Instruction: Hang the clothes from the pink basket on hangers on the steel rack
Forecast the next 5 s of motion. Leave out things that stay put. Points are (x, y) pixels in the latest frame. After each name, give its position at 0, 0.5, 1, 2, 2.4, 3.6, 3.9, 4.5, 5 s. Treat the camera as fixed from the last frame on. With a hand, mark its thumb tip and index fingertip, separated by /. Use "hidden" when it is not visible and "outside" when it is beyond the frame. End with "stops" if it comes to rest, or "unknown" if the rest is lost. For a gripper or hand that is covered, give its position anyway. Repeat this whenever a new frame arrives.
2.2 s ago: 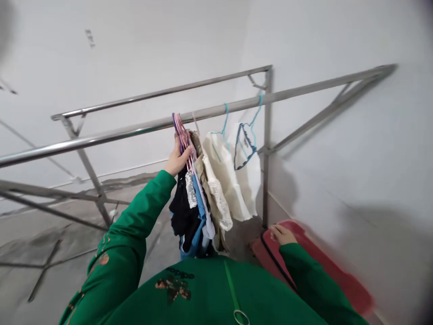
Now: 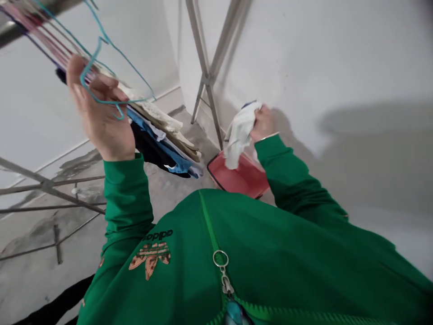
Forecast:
white garment with navy trim: (240, 133) (315, 124) (212, 178) stops
plain cream top: (145, 127) (145, 127) (145, 127) (167, 112) (174, 116) (177, 117) (162, 114) (154, 120) (162, 122)
cream lace top: (154, 115) (154, 115) (154, 115) (82, 102) stops
turquoise hanger: (115, 72) (150, 79) (106, 46) (67, 17) stops
turquoise hanger: (83, 65) (83, 65) (83, 65) (142, 54) (142, 64) (156, 64) (146, 74) (122, 83) (117, 80)
left hand: (83, 95)/(80, 61) (163, 125)/(140, 91) (179, 136)/(163, 108) (146, 135)/(147, 135) (172, 89)/(164, 80) (193, 107)/(189, 122) (182, 120)/(183, 127) (178, 120)/(178, 130) (184, 134)/(187, 137)
right hand: (253, 110)/(253, 107) (343, 101)/(342, 97) (245, 141)/(248, 146) (168, 83)/(162, 67) (184, 103)/(185, 105) unknown

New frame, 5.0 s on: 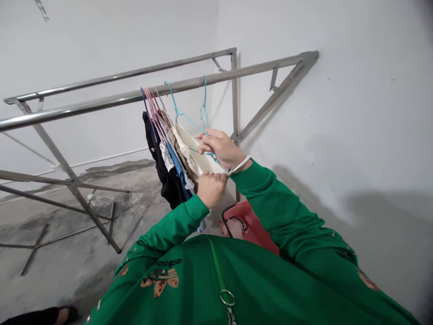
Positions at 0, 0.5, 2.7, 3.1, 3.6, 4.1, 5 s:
plain cream top: (200, 161) hidden (243, 232) stops
cream lace top: (186, 155) (186, 155) (186, 155) (192, 167) (187, 162) (195, 163) (231, 182)
turquoise hanger: (189, 131) (207, 129) (241, 117) stops
pale beige-pink hanger: (162, 102) (162, 102) (162, 102) (163, 105) (165, 106) (166, 107) (173, 124)
right hand: (199, 137)/(199, 140) (227, 119)/(228, 121) (241, 208)/(238, 203) (205, 159)/(201, 152) (190, 148)/(186, 142) (207, 161)/(204, 160) (252, 171)/(249, 171)

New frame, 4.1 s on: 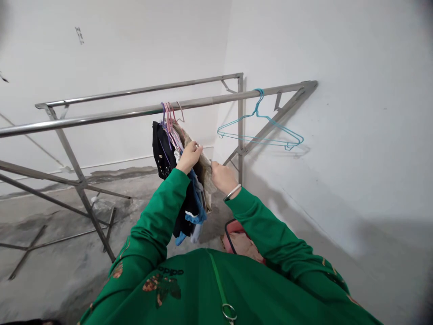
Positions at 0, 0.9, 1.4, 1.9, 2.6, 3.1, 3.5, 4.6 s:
cream lace top: (205, 172) (237, 192) (242, 218) (246, 243) stops
pale beige-pink hanger: (182, 119) (187, 134) (190, 134) (192, 135) (204, 132) (229, 130) (245, 128) (245, 128)
dark pink hanger: hidden hidden hidden hidden (174, 117) (174, 117) (174, 117) (191, 123)
left hand: (201, 147)/(202, 147) (197, 140)/(193, 140) unknown
right hand: (215, 171)/(212, 170) (258, 184)/(255, 183) unknown

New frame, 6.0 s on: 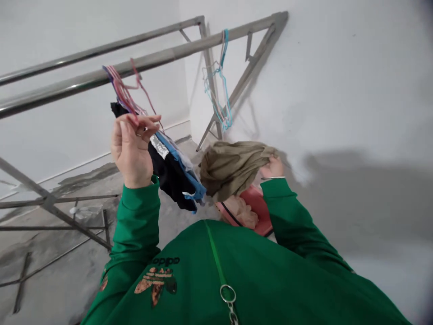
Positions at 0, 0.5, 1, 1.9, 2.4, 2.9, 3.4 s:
khaki garment: (233, 167) hidden hidden (233, 204) stops
light grey garment: (183, 160) (183, 160) (183, 160) (183, 160) (183, 160) (167, 135) (186, 135)
dark pink hanger: (141, 95) (188, 133) (163, 112) (185, 97) (227, 87) (217, 93) (217, 93)
left hand: (123, 122)/(139, 123) (210, 162)/(201, 141) (200, 171)/(196, 155) (183, 195)/(189, 188) (179, 187)/(186, 180) (180, 193)/(186, 186) (187, 182)/(195, 174)

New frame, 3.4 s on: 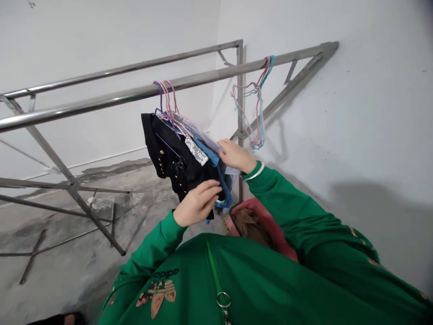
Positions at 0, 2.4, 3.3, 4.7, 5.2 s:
light grey garment: (210, 144) (301, 205) (250, 207) stops
blue garment: (218, 176) (218, 176) (190, 177) (212, 210) (220, 217)
light pink hanger: (178, 112) (193, 134) (189, 134) stops
light pink hanger: hidden (178, 119) (171, 119) (174, 139) (174, 139)
left hand: (215, 195)/(224, 188) (218, 190)/(216, 170) (191, 159)/(184, 147) (211, 198)/(210, 198) (204, 218)/(209, 212)
right hand: (220, 149)/(217, 150) (316, 172)/(314, 184) (191, 172)/(188, 163) unknown

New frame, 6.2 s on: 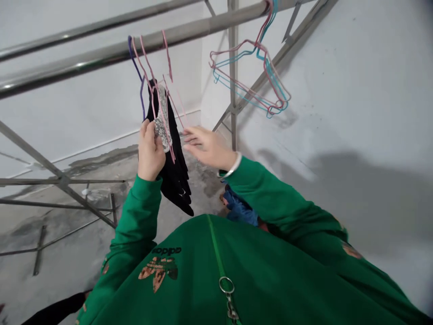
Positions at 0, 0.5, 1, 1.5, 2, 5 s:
black top with white lace: (166, 135) (166, 135) (169, 140) (162, 147) (170, 141) hidden
light pink hanger: (176, 104) (178, 104) (181, 101) (191, 102) (192, 98) (270, 115)
light pink hanger: (150, 70) (150, 70) (173, 89) (185, 100) (187, 98) (241, 103)
left hand: (164, 135)/(158, 122) (165, 136)/(158, 139) (161, 162)/(162, 163) (157, 176)/(154, 171) (171, 165)/(174, 159) (224, 196)/(225, 181)
right hand: (184, 147)/(180, 133) (174, 138)/(176, 144) (186, 128)/(185, 133) (211, 117)/(207, 109) (214, 113)/(203, 114) unknown

